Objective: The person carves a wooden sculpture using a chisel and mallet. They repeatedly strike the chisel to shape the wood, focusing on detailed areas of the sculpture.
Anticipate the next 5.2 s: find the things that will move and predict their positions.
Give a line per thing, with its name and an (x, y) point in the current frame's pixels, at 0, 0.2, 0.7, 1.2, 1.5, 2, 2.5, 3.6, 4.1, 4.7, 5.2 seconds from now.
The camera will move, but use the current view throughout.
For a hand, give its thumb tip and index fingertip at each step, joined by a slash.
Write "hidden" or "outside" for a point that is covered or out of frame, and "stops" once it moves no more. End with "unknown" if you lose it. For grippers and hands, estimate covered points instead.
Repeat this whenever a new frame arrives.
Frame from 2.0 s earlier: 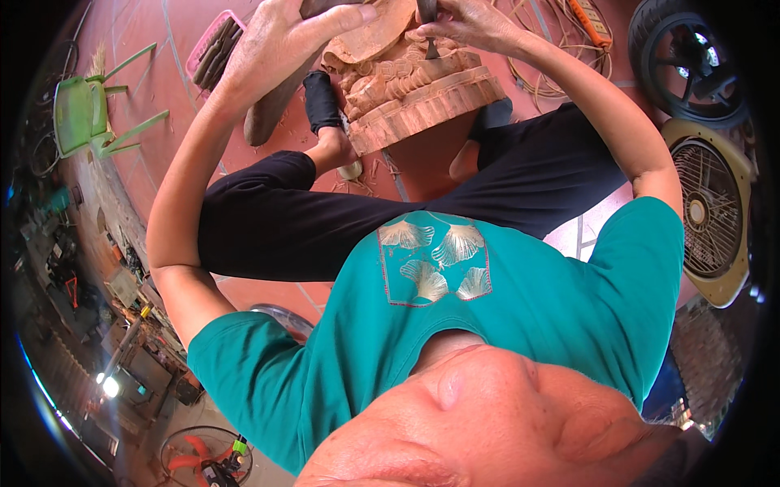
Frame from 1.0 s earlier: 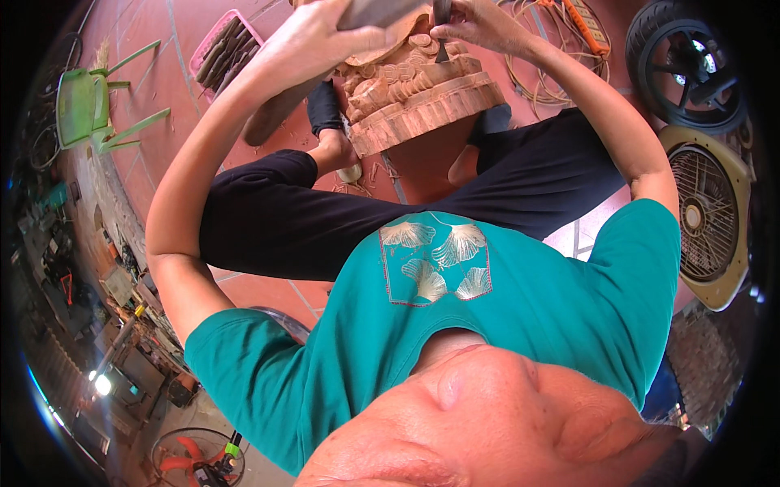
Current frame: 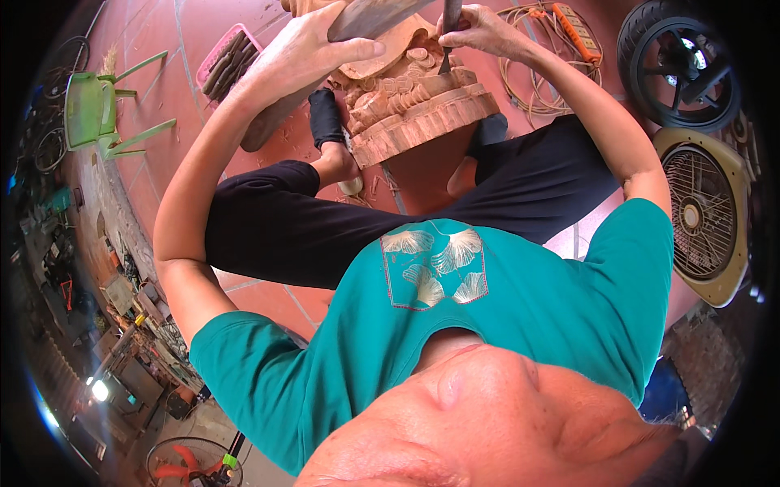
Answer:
long wooden club mallet: (331, 46) (337, 38) (337, 41) (326, 45) (331, 43) (336, 41) (353, 40) (329, 45) (346, 40) (355, 42) (333, 43)
dark-handled wood chisel: (450, 29) (449, 28) (446, 29) (447, 26) (441, 27) (443, 29) (437, 39) (439, 30) (431, 38) (430, 44) (432, 34)
left hand: (377, 47)/(352, 18) (385, 31)/outside (389, 35)/(376, 1) (374, 38)/(361, 3) (380, 35)/outside (389, 30)/outside (391, 50)/(373, 15) (384, 37)/outside (393, 40)/(364, 11) (389, 57)/(356, 21) (378, 43)/outside
right hand: (442, 41)/(440, 34) (445, 40)/(442, 33) (443, 39)/(442, 35) (441, 31)/(439, 27) (436, 39)/(435, 34) (436, 39)/(431, 33) (434, 43)/(434, 35) (430, 42)/(432, 39) (421, 50)/(431, 43) (419, 44)/(426, 39) (421, 47)/(436, 37)

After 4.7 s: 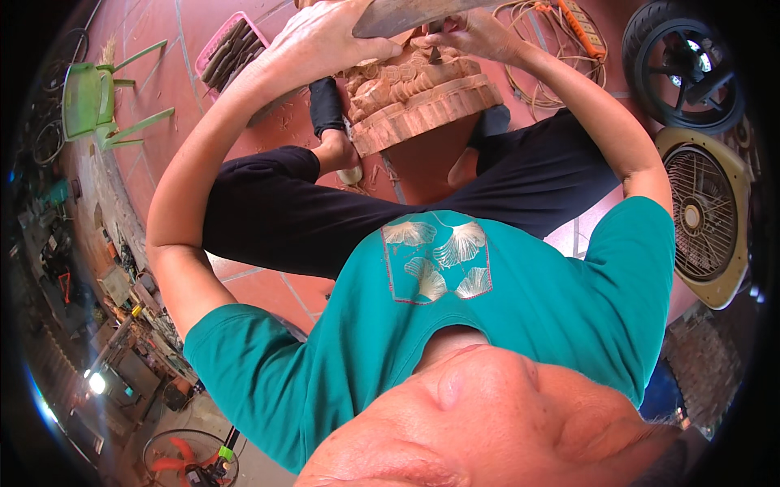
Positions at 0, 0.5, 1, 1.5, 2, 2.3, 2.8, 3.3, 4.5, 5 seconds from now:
long wooden club mallet: (360, 29) (336, 29) (353, 29) (347, 26) (385, 6) (381, 16) (378, 17) (385, 21) (379, 24) (375, 25)
dark-handled wood chisel: (435, 34) (438, 25) (436, 27) (438, 23) (444, 19) (443, 24) (451, 19) (447, 26) (438, 29) (439, 27)
left hand: (394, 44)/(360, 8) (384, 29)/outside (396, 35)/(367, 3) (382, 41)/(363, 2) (417, 28)/(384, 10) (417, 36)/(382, 15) (410, 36)/(375, 13) (417, 41)/(377, 15) (412, 47)/(373, 21) (407, 49)/(367, 23)
right hand: (424, 34)/(431, 29) (425, 37)/(442, 28) (423, 40)/(433, 31) (429, 33)/(435, 28) (436, 36)/(433, 28) (434, 38)/(433, 32) (442, 32)/(437, 25) (442, 34)/(435, 25) (426, 43)/(431, 37) (431, 39)/(431, 32)

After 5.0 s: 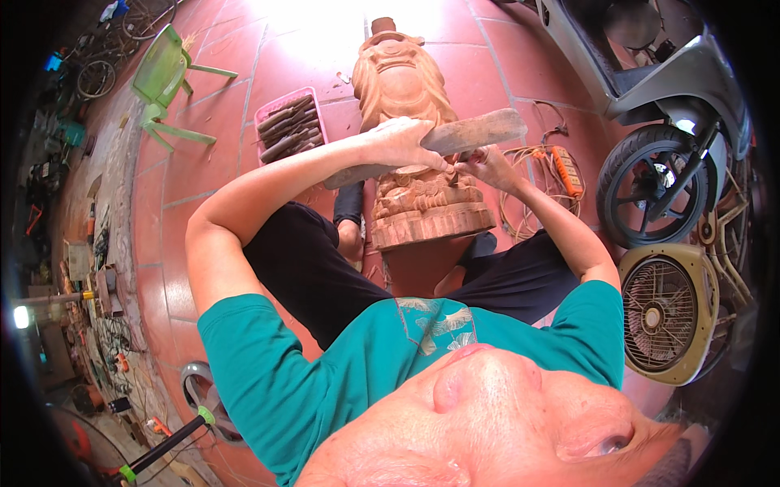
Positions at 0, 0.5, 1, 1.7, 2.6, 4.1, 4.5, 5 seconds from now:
long wooden club mallet: (427, 144) (413, 123) (398, 107) (355, 129) (346, 140) (405, 181) stops
dark-handled wood chisel: (462, 159) (472, 151) (480, 139) (477, 137) (455, 141) (432, 155) stops
left hand: (444, 167)/(419, 140) (436, 138)/(419, 118) (423, 113)/(409, 108) (397, 98)/(379, 97) (400, 100)/(386, 96) (414, 217)/(395, 196) (417, 215)/(399, 199) (419, 211)/(399, 191)
right hand: (454, 167)/(455, 162) (465, 163)/(467, 157) (468, 150)/(473, 144) (470, 137)/(469, 136) (447, 143)/(451, 143) (427, 168)/(426, 159) (420, 166)/(418, 157) (425, 162)/(424, 153)

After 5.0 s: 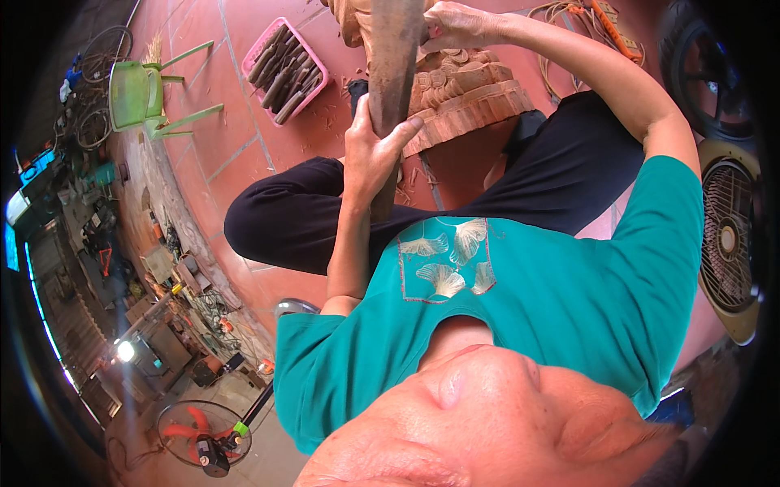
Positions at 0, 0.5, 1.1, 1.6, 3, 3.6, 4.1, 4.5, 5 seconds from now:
long wooden club mallet: (391, 85) (389, 85) (370, 92) (382, 92) (378, 84) (389, 91) stops
dark-handled wood chisel: (428, 33) (428, 37) (410, 39) (420, 42) (420, 50) hidden hidden hidden hidden
left hand: (416, 119)/(392, 99) (412, 119)/(386, 103) (400, 118)/(378, 105) (405, 125)/(382, 110) (405, 116)/(380, 94) (411, 119)/(381, 97) stops
right hand: (422, 49)/(419, 39) (417, 54)/(415, 42) (411, 57)/(410, 43) (406, 59)/(409, 46) (410, 66)/(414, 53) (410, 67)/(413, 55) (406, 70)/(412, 55) (410, 67)/(417, 54) (411, 62)/(417, 50)

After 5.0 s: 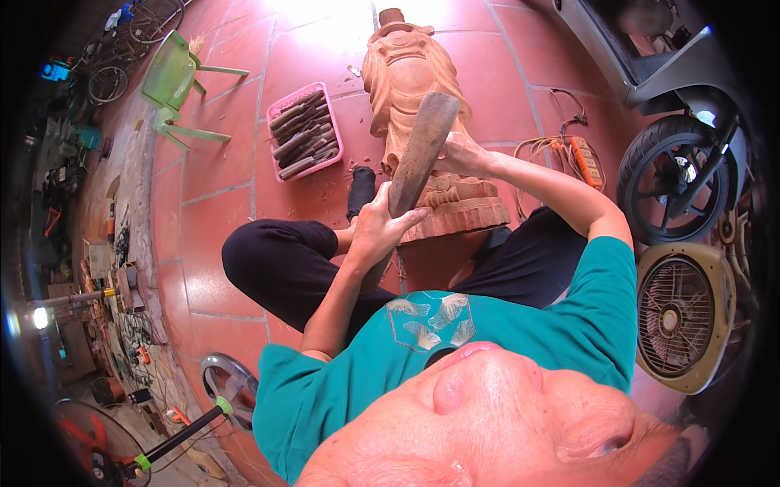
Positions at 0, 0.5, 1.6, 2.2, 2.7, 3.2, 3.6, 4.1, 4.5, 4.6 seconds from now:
long wooden club mallet: (411, 180) (413, 179) (386, 177) (406, 186) (407, 188) (395, 180) (400, 180) (407, 186) (406, 188) (399, 188)
left hand: (424, 210)/(400, 185) (427, 211)/(398, 184) (409, 202)/(391, 190) (422, 212)/(398, 194) (423, 213)/(399, 189) (412, 203)/(393, 187) (417, 205)/(396, 186) (423, 211)/(395, 188) (414, 211)/(395, 183) (409, 209)/(389, 183)
right hand: (424, 164)/(432, 155) (423, 163)/(429, 151) (435, 160)/(437, 154) (438, 165)/(440, 158) (439, 160)/(442, 153) stops

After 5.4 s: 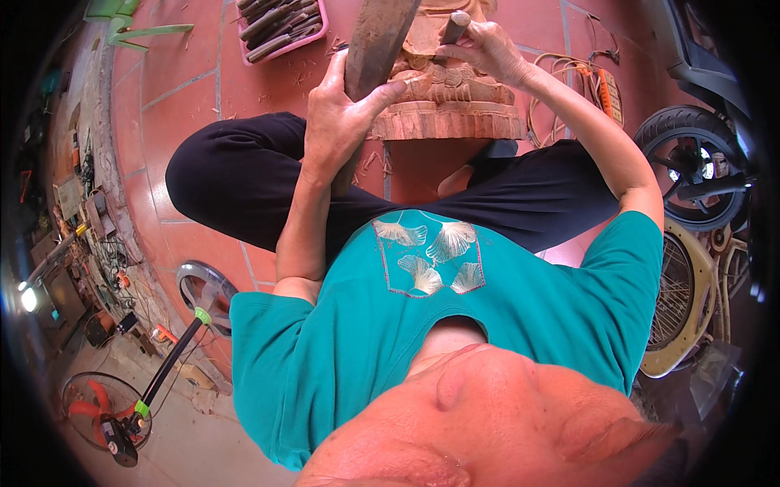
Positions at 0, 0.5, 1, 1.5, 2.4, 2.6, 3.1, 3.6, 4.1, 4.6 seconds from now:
long wooden club mallet: (368, 63) (393, 68) (395, 62) (376, 55) (402, 73) (397, 71) (400, 51) (413, 48) (380, 65) (199, 104)
dark-handled wood chisel: (451, 34) (440, 44) (438, 42) (455, 27) (457, 43) (454, 42) (457, 32) (450, 37) (459, 25) (498, 12)
left hand: (404, 85)/(373, 61) (419, 99)/(393, 68) (423, 102)/(390, 69) (402, 90)/(374, 69) (417, 106)/(394, 80) (416, 104)/(387, 75) (420, 96)/(397, 70) (427, 98)/(395, 63) (402, 78)/(396, 65) (199, 112)/(238, 51)
right hand: (437, 50)/(442, 33) (428, 59)/(431, 35) (427, 58)/(432, 38) (444, 42)/(452, 34) (434, 55)/(442, 45) (438, 52)/(439, 43) (448, 50)/(451, 34) (437, 50)/(443, 41) (448, 39)/(453, 31) (481, 25)/(484, 20)

